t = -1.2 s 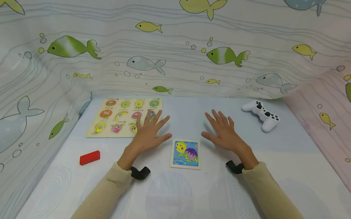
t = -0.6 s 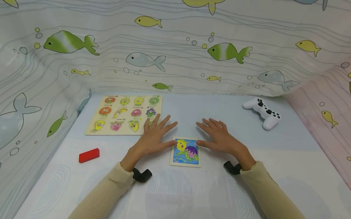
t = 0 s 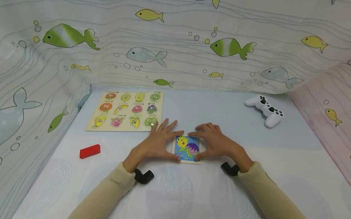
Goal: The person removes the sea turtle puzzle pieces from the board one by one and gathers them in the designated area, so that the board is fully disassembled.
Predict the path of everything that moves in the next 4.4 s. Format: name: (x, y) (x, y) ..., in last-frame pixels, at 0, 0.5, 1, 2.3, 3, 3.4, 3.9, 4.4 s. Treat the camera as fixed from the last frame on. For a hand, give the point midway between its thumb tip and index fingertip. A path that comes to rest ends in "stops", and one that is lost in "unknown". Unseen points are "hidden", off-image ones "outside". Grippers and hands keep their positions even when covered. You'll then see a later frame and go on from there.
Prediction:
wooden sea turtle puzzle board: (187, 149) (190, 144) (189, 139) (189, 139) (189, 139) (189, 139) hidden hidden
blue and yellow corner puzzle piece: (180, 141) (186, 133) (188, 128) (189, 127) (189, 127) (190, 127) stops
yellow and blue edge puzzle piece: (187, 141) (192, 136) (193, 132) stops
blue puzzle piece with yellow-green patch: (180, 148) (183, 141) (183, 135) stops
left hand: (179, 146) (178, 143) (176, 137) (181, 142) unknown
right hand: (188, 147) (191, 146) (192, 140) (190, 128) (190, 128) (189, 128) (186, 128) (186, 127)

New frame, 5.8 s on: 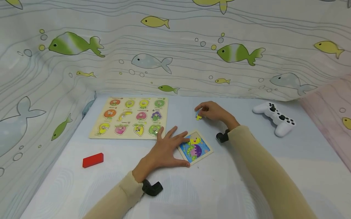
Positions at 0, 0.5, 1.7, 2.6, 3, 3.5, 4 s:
blue and purple corner puzzle piece: (206, 148) (206, 148) (206, 148) (203, 146) (203, 139) (204, 139) hidden
right hand: (195, 112) (195, 116) (192, 110) (201, 142) (204, 137) (201, 136) (192, 139)

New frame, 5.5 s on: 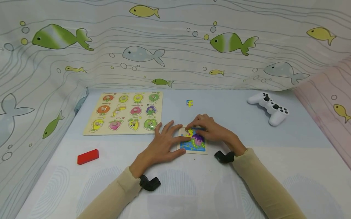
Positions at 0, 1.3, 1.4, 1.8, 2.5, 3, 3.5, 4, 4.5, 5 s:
yellow and blue edge puzzle piece: (191, 131) (193, 126) (194, 124) (201, 115) (203, 106) stops
right hand: (188, 131) (191, 125) (193, 122) (200, 113) (201, 105) stops

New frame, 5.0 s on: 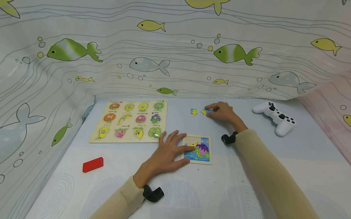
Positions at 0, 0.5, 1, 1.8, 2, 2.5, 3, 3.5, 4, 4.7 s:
right hand: (204, 111) (208, 112) (210, 128) (201, 142) (201, 142) (201, 143) (201, 141) (202, 141) (203, 140) (204, 139)

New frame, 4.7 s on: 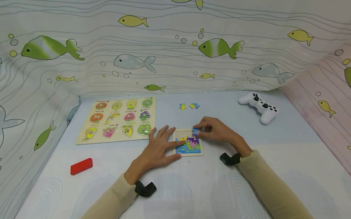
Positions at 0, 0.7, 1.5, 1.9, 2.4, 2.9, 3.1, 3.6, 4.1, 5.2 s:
blue and purple corner puzzle piece: (196, 131) (203, 124) (210, 116) (210, 111) (209, 109) (207, 107) stops
right hand: (193, 133) (200, 124) (208, 115) (208, 111) (206, 108) (205, 107) (205, 106) (204, 104) (206, 104) (183, 139)

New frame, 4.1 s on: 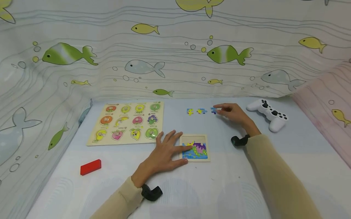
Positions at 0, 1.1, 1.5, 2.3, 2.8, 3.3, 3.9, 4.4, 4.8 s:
left hand: (187, 155) (187, 153) (183, 151) (182, 145) unknown
right hand: (213, 109) (190, 143) (189, 145) (187, 147) (186, 147) (185, 148) stops

